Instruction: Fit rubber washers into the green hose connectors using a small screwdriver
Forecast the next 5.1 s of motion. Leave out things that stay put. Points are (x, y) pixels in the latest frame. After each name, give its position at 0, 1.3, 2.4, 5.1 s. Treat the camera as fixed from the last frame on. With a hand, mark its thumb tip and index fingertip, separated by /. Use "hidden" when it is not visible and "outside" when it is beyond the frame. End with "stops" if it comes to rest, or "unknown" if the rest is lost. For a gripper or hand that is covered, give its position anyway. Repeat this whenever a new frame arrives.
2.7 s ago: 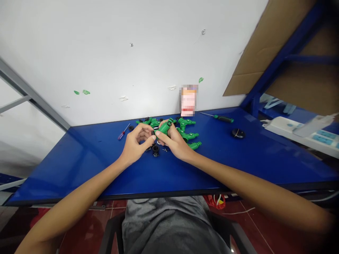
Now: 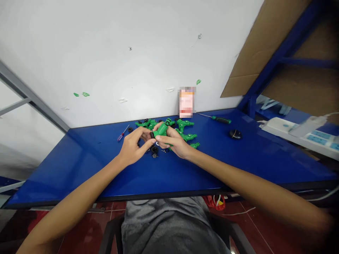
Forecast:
right hand: (154, 139)/(156, 132) (157, 128)/(155, 132) unknown

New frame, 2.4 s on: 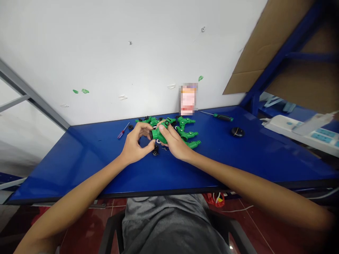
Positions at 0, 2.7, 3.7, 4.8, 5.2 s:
green hose connector: (160, 133) (162, 128) (151, 142) (153, 139) (164, 129)
left hand: (154, 141)/(153, 131) (154, 133)/(152, 130) (153, 133)/(152, 133) (148, 132)/(142, 132) (153, 136)/(151, 131)

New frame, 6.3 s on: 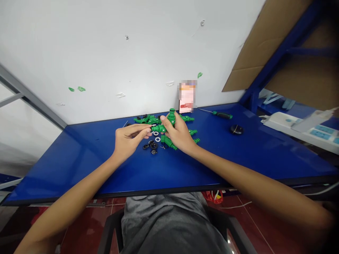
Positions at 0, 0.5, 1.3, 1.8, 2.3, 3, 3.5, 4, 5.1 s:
green hose connector: (166, 125) (165, 123) (161, 128) (161, 126) (161, 125) (162, 125) (160, 126) (160, 126) (150, 134)
left hand: (151, 129)/(152, 128) (149, 129)/(150, 125) (148, 131)/(147, 125) (150, 131)/(147, 126) (150, 132)/(147, 127) (150, 132)/(147, 125) (149, 133)/(147, 127) (152, 137)/(150, 120) (141, 133)/(143, 132)

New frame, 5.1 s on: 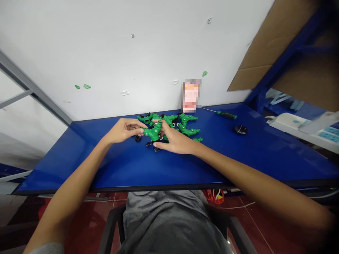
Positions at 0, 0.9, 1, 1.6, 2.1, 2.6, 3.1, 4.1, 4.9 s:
green hose connector: (154, 132) (142, 146) (146, 145) (146, 141) (153, 142) stops
small purple-handled screwdriver: hidden (122, 127) (122, 127) (122, 127) (122, 127) (122, 127) (122, 128) (125, 113) (143, 131)
left hand: (145, 131)/(147, 129) (138, 142)/(136, 145) (142, 140)/(140, 144) (138, 147)/(141, 141) (149, 147)/(149, 144) (147, 131)/(148, 130) (127, 122)/(128, 122) (124, 109)/(122, 110) (149, 131)/(148, 129)
right hand: (152, 144)/(151, 128) (157, 144)/(158, 142) (157, 148)/(157, 144) (155, 149)/(154, 145) (155, 138)/(152, 133) (157, 136)/(151, 134) (158, 134)/(156, 131) (155, 131)/(155, 132) (160, 123)/(161, 124)

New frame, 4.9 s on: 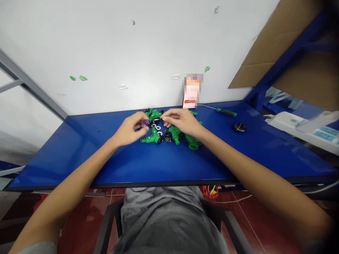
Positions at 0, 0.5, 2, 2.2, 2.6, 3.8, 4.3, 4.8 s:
small purple-handled screwdriver: (144, 126) (174, 146) (136, 122) (136, 124) (138, 124) (138, 134) (136, 132) (136, 132)
left hand: (148, 127)/(147, 124) (168, 143)/(167, 142) (151, 123)/(148, 124) (154, 126)/(153, 125) (152, 128)/(152, 126) (142, 142)/(144, 139) (144, 142)/(144, 137) (140, 137)/(141, 139)
right hand: (160, 119)/(161, 120) (162, 122)/(162, 123) (155, 130)/(155, 129) (155, 127)/(155, 127) stops

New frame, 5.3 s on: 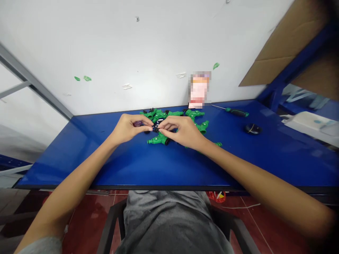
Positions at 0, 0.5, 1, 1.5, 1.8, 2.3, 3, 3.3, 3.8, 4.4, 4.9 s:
small purple-handled screwdriver: (138, 124) (140, 126) (142, 127) (142, 125) (141, 124) (137, 125) (137, 139) (138, 140) (134, 130) (139, 127) (134, 127)
small black plastic fitting: (155, 129) (156, 131) (157, 131) (157, 131) (157, 129) (158, 127) (159, 127) (160, 128) (161, 124) (160, 126) (161, 123)
left hand: (154, 129)/(153, 126) (157, 132)/(154, 131) (160, 133)/(155, 132) (158, 131)/(154, 132) (158, 133)/(155, 127) (160, 131)/(157, 124) (162, 139)/(156, 129) (164, 140)/(157, 130) (159, 127)/(153, 122) (160, 126)/(155, 127) (158, 124)/(157, 123)
right hand: (160, 131)/(159, 131) (160, 132)/(158, 132) (160, 132)/(158, 133) (161, 131)/(158, 132) (162, 130)/(159, 131) (164, 129)/(159, 131) (161, 131)/(160, 128) (161, 131)/(163, 130) (162, 128)/(166, 129) (159, 132)/(157, 124) (159, 129)/(158, 120)

